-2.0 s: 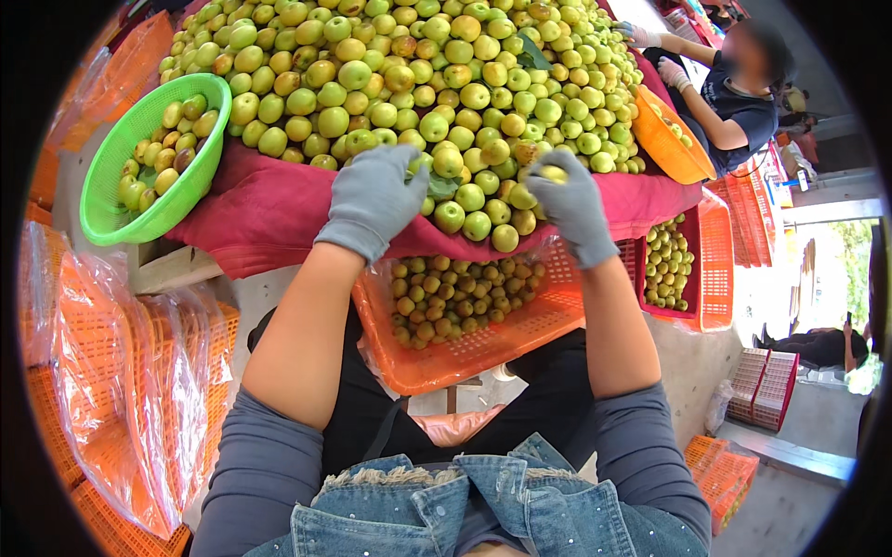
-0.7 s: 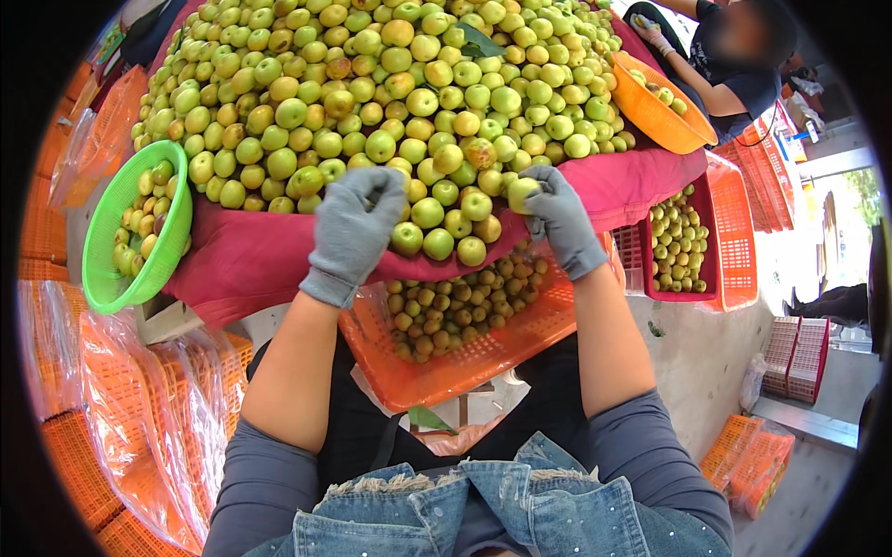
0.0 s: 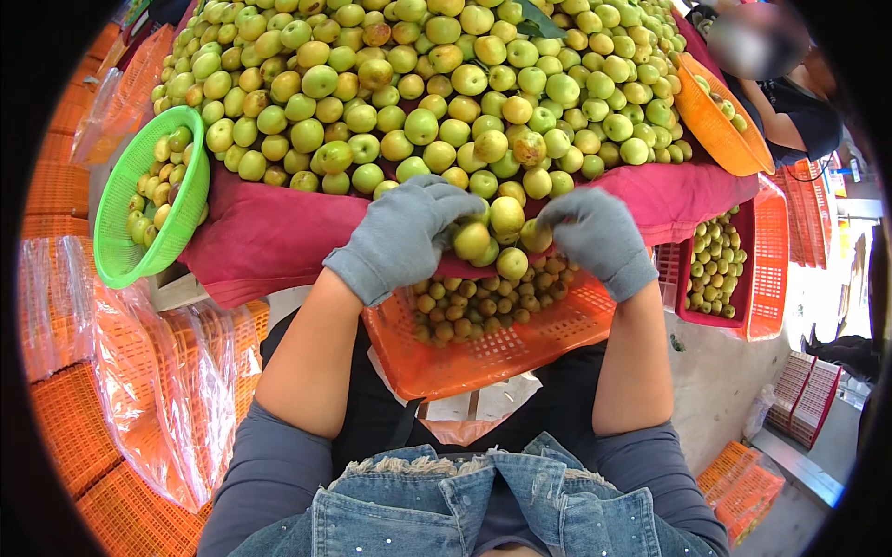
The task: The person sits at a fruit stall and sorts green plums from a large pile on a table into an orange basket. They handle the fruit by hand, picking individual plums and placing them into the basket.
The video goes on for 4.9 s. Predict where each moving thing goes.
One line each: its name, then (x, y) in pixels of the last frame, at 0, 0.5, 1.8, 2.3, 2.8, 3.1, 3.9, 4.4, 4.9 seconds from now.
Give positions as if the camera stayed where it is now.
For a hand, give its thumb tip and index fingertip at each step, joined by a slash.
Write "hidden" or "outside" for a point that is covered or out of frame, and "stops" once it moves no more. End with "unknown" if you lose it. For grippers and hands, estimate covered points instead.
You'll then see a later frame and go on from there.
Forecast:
yellow-green plum: (537, 235) (519, 217) hidden hidden hidden hidden hidden hidden hidden
bunch of green plums: (492, 234) (478, 236) (480, 294) hidden hidden hidden hidden hidden hidden
bunch of green plums: hidden hidden (503, 225) (490, 269) hidden hidden hidden hidden hidden
pair of green plums: hidden hidden (523, 156) (523, 156) (482, 228) (473, 194) (676, 187) (728, 309) hidden
pair of yellow plums: hidden hidden hidden hidden hidden hidden (407, 152) (476, 218) (478, 219)
left hand: (439, 218)/(472, 189) (441, 211)/(423, 170) (445, 164)/(440, 136) (478, 222)/(475, 203) (491, 263)/(469, 244) (480, 208)/(499, 204) (401, 160)/(384, 121) (493, 240)/(498, 215) (502, 243)/(500, 201)
right hand: (555, 214)/(543, 204) (533, 225)/(513, 201) (560, 175)/(554, 155) (528, 243)/(501, 231) (506, 211)/(481, 183) (511, 274)/(491, 267) (653, 167)/(594, 148) (739, 303)/(730, 295) (749, 257)/(743, 245)

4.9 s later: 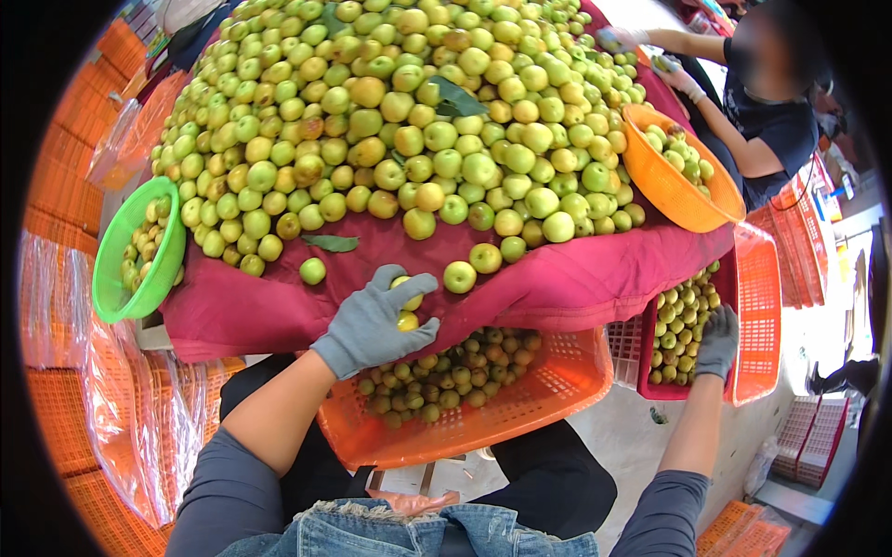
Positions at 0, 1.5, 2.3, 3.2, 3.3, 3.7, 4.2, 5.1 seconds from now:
handful of yellowish plums: hidden hidden (373, 54) (303, 202) (305, 207) (319, 235) (679, 373) hidden
left hand: (430, 326)/(429, 284) (416, 354)/(426, 334) (417, 350)/(421, 339) (417, 350)/(424, 336) (412, 344)/(424, 322) (403, 341)/(406, 328) (402, 340)/(409, 317) (403, 332)/(407, 313)
right hand: (736, 318)/(730, 306) (272, 140)/(302, 121) (364, 52)/(379, 38) (306, 206)/(299, 197) (307, 232)/(303, 220) (309, 225)/(321, 212) (700, 349)/(690, 344) (699, 292)/(685, 280)

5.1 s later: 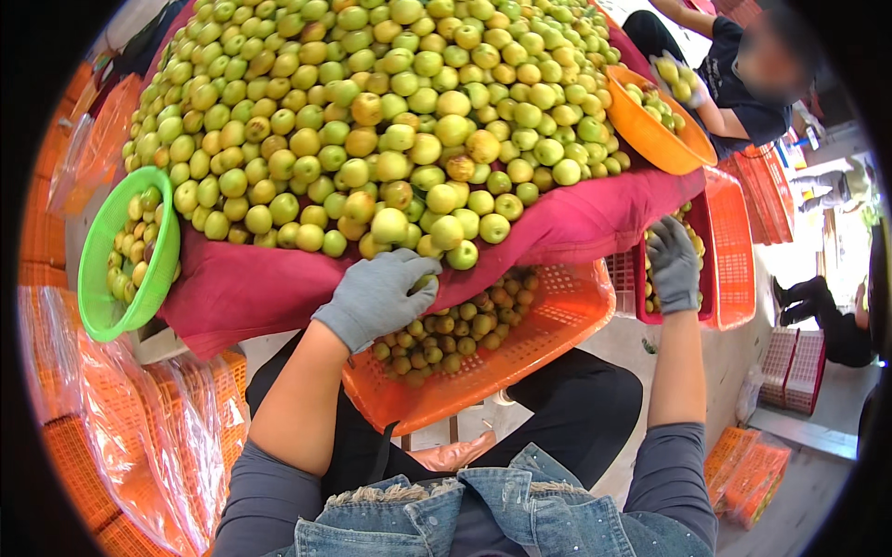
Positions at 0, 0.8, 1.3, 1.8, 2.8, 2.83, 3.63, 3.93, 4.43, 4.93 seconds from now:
handful of green plums: hidden (476, 96) (393, 109) (629, 207) (690, 312) (691, 308) hidden hidden hidden hidden
left hand: (433, 287)/(430, 270) (420, 301)/(414, 294) (423, 301)/(418, 295) (423, 296)/(420, 286) (358, 276)/(366, 271) (359, 276)/(367, 271) (414, 285)/(406, 278) (424, 289)/(419, 289) (418, 332)/(412, 328) (288, 220)/(293, 229)
right hand: (677, 225)/(663, 216) (441, 82)/(445, 75) (393, 123)/(396, 101) (666, 184)/(626, 178) (716, 306)/(702, 297) (718, 304)/(705, 294) (671, 213)/(662, 205) (473, 152)/(471, 138) (417, 203)/(409, 174) (436, 204)/(437, 190)

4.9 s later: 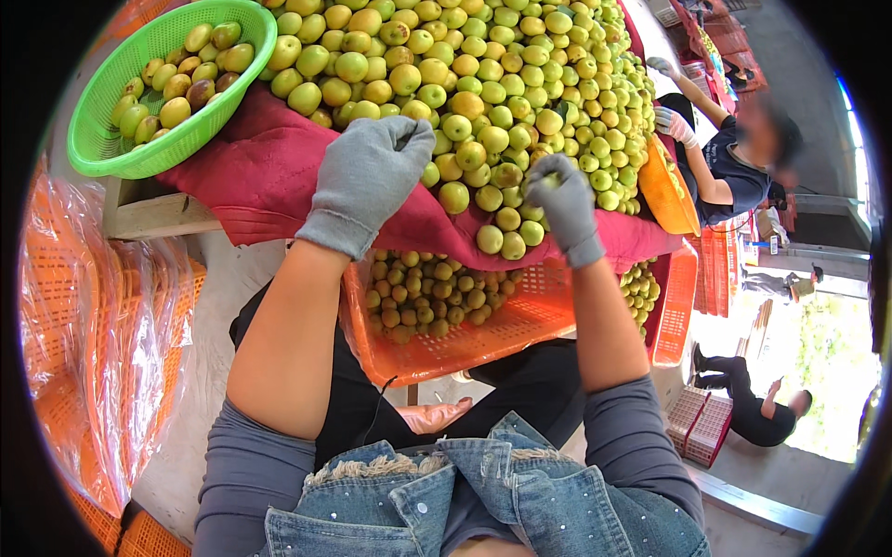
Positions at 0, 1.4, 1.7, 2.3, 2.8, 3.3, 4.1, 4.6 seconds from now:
bunch of green plums: (505, 230) (510, 262) hidden hidden hidden hidden hidden hidden
bunch of green plums: hidden hidden (510, 230) (510, 230) (508, 229) (504, 263) hidden hidden
green leaf: hidden (483, 201) (483, 201) (483, 201) (483, 201) (460, 300) (489, 279) hidden
handful of yellow-green plums: hidden hidden hidden hidden hidden hidden (466, 188) (519, 212)
left hand: (430, 131)/(415, 141) (519, 222)/(506, 221) (481, 196)/(469, 169) (491, 201)/(480, 192) (451, 171)/(423, 153) (499, 258)/(495, 231) (467, 208)/(461, 156) (499, 217)/(499, 160)
right hand: (526, 182)/(528, 172) (547, 232)/(534, 224) (517, 179)/(507, 165) (597, 242)/(605, 218) (565, 221)/(562, 205) (540, 250)/(528, 232) (532, 201)/(521, 173) (512, 233)/(509, 210)

